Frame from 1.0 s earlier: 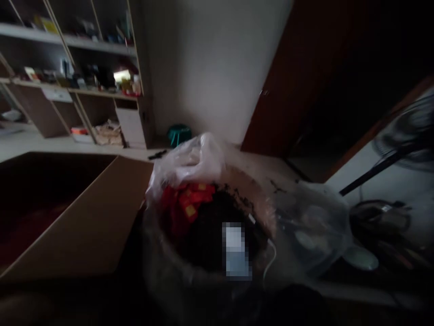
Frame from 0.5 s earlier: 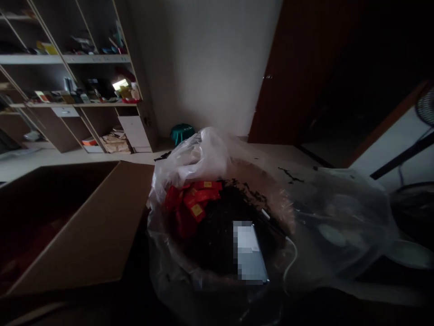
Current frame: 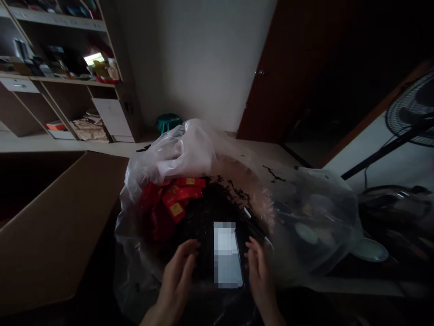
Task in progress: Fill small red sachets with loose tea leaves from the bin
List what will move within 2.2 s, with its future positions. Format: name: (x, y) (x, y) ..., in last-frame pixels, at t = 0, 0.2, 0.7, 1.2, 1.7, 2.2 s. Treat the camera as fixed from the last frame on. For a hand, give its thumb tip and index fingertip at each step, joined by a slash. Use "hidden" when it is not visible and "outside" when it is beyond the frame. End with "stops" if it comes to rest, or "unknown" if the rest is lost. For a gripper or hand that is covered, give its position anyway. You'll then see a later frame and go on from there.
smartphone with lit screen: (228, 255) (228, 255) (208, 253) (207, 262) (209, 265) (209, 266)
right hand: (252, 249)/(249, 239) (243, 245)/(243, 236) (214, 252)/(215, 238) (209, 258)/(213, 240) (206, 256)/(209, 243) (212, 256)/(210, 244)

